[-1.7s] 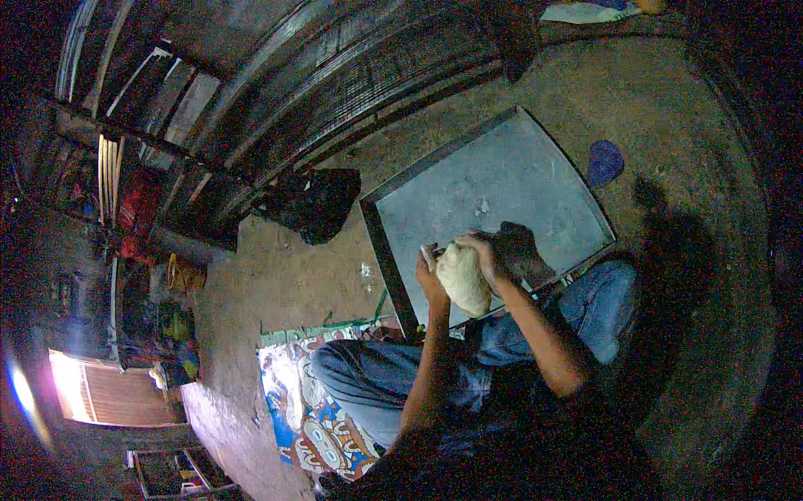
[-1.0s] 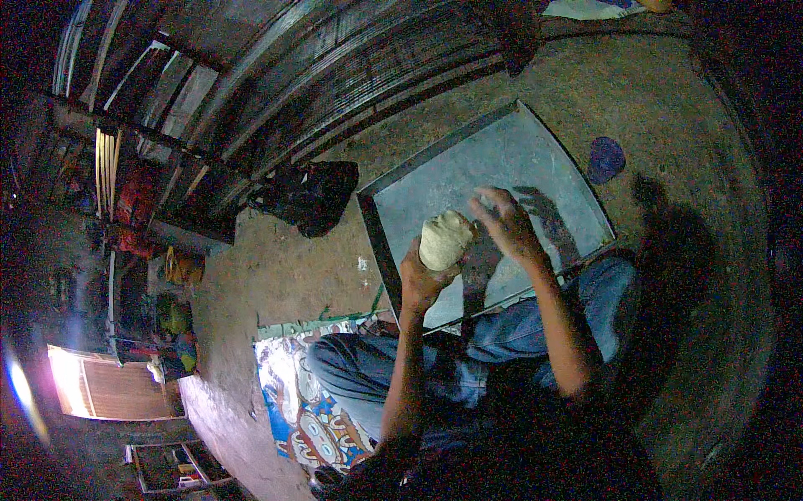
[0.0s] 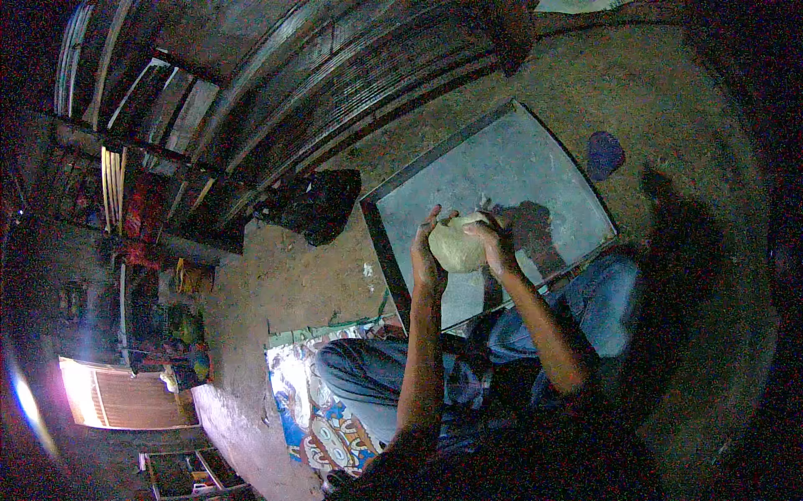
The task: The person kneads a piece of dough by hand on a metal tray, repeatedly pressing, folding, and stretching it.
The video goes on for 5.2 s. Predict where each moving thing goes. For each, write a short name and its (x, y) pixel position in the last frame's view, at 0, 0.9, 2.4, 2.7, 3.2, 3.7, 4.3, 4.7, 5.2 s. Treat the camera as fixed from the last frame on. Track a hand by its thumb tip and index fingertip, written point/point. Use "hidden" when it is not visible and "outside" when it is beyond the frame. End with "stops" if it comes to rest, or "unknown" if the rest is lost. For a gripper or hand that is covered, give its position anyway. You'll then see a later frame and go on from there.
pale lump of dough: (458, 245) (460, 273) (480, 248) (486, 242) (511, 241) (522, 244) (435, 304) (439, 295) (451, 297)
left hand: (424, 223)/(438, 209) (423, 229)/(445, 249) (455, 291)/(452, 281) (468, 288)/(465, 279) (473, 280)/(470, 275) (472, 278)/(473, 270) (422, 290)/(441, 273) (405, 285)/(439, 268) (445, 281)/(455, 270)
right hand: (465, 229)/(465, 224) (466, 215)/(473, 198) (467, 255)/(472, 217) (477, 264)/(485, 226) (504, 254)/(506, 217) (517, 239)/(531, 215) (440, 345)/(421, 281) (445, 320)/(448, 263) (447, 333)/(429, 273)

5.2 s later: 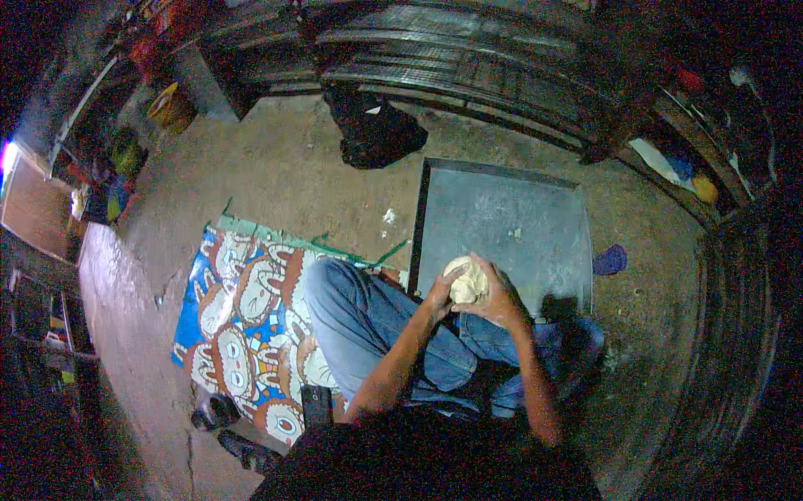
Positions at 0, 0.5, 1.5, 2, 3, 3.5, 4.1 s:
pale lump of dough: (467, 282) (470, 283) (467, 279) (471, 281) (488, 284) (495, 256) (482, 281)
left hand: (463, 267)/(468, 263) (464, 262)/(477, 263) (461, 258)/(467, 253) (454, 250)/(483, 261) (491, 292)/(486, 265) (479, 276)/(470, 237) (460, 308)/(458, 250)
right hand: (459, 309)/(474, 254) (463, 309)/(478, 255) (450, 295)/(477, 240) (465, 273)/(482, 255) (518, 277)/(518, 255) (495, 273)/(506, 242) (465, 258)/(487, 239)

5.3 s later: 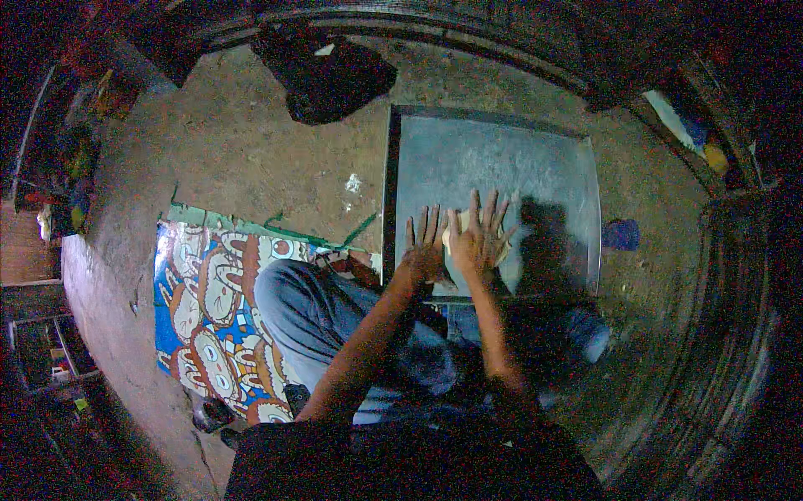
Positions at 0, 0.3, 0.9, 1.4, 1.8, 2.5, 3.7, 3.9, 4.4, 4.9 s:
pale lump of dough: (476, 240) (477, 235) (476, 236) (487, 264) (482, 279) (501, 245) (499, 242) (500, 264) (504, 234) (502, 228)
right hand: (455, 217)/(479, 191) (454, 186)/(481, 165) (454, 193)/(470, 171) (464, 271)/(478, 242) (477, 275)/(490, 268) (499, 235)/(505, 220) (476, 239)/(496, 213) (473, 273)/(500, 242) (462, 196)/(485, 168) (473, 185)/(495, 172)

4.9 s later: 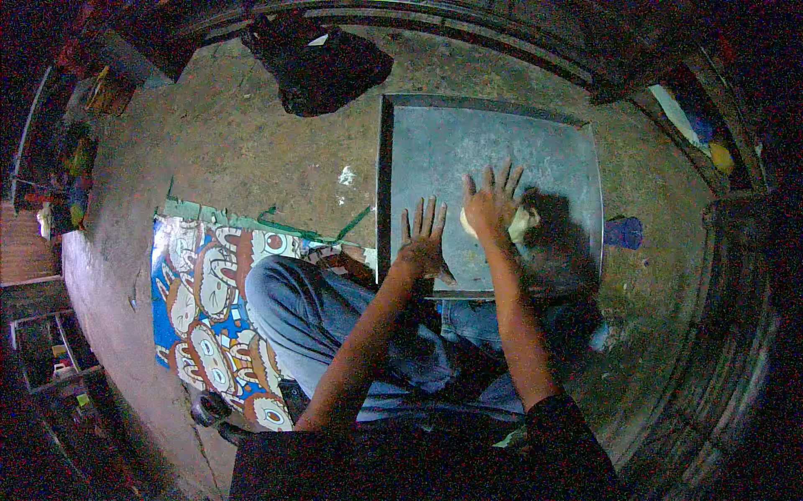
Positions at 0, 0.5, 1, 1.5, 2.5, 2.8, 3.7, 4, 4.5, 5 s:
pale lump of dough: (498, 222) (487, 280) (478, 254) (485, 235) (481, 217) (484, 245) (480, 248) (488, 234) (473, 236) (485, 213)
left hand: (450, 283)/(440, 204) (438, 280)/(437, 202) (439, 287)/(437, 204) (442, 285)/(438, 203) (439, 284)/(436, 203) (439, 276)/(435, 199) (438, 264)/(430, 199) (461, 289)/(458, 270) (457, 291)/(462, 282) (457, 296)/(464, 285)
right hand: (468, 178)/(491, 164) (489, 276)/(497, 252) (472, 214)/(492, 193) (483, 170)/(490, 157) (480, 188)/(488, 172) (470, 254)/(493, 221) (453, 256)/(489, 226) (454, 223)/(489, 192) (472, 227)/(493, 203) (462, 183)/(489, 164)

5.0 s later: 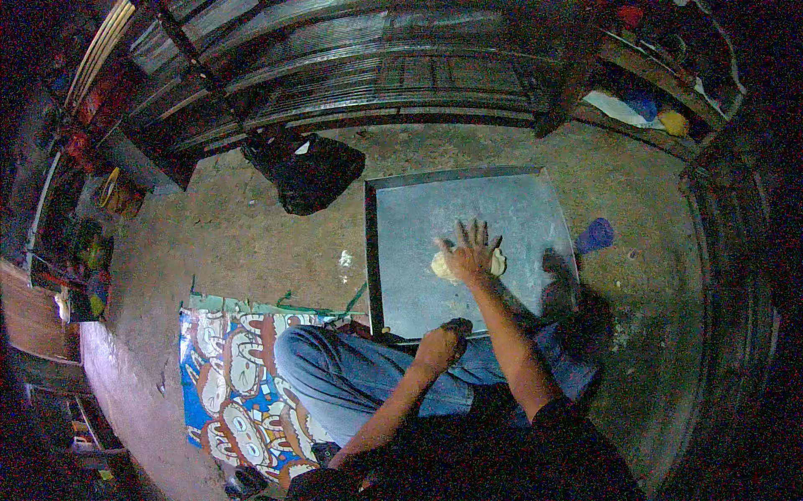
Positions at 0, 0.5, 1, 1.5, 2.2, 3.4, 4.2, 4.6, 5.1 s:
pale lump of dough: (468, 264) (470, 258) (466, 285) (469, 285) (467, 253) (477, 261) (481, 267) (487, 301) (480, 253)
left hand: (460, 340)/(464, 329) (458, 344)/(460, 337) (450, 342)/(445, 335) (457, 338)/(453, 333) (477, 339)/(479, 325) (495, 345)/(488, 328) (487, 342)/(486, 337) (489, 331)/(488, 319) (490, 335)/(488, 331)
right hand: (442, 245)/(461, 223) (449, 228)/(460, 220) (447, 298)/(456, 274) (445, 299)/(456, 275) (450, 223)/(461, 208) (448, 236)/(466, 216) (465, 263)/(465, 241) (504, 339)/(488, 311) (462, 221)/(475, 206)

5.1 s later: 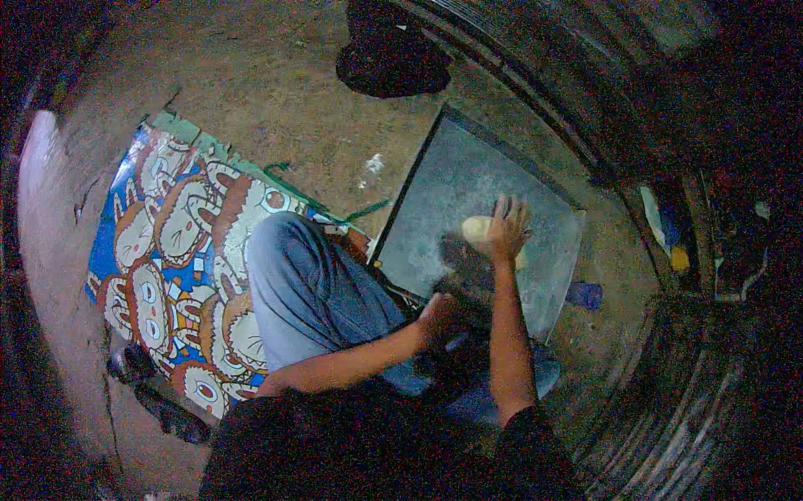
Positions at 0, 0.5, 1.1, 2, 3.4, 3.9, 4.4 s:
pale lump of dough: (493, 240) (493, 243) (475, 281) (527, 254) (474, 284) (466, 290) (483, 295)
left hand: (458, 319)/(457, 313) (458, 323)/(456, 319) (453, 315)/(454, 308) (446, 312)/(443, 303) (459, 289)/(477, 278) (445, 279)/(479, 304) (481, 301)/(484, 316)
right hand: (499, 203)/(515, 198) (502, 213)/(511, 214) (471, 321)/(485, 297) (522, 254)/(548, 241) (512, 267)/(516, 236) (502, 269)/(504, 230) (520, 282)/(522, 264)

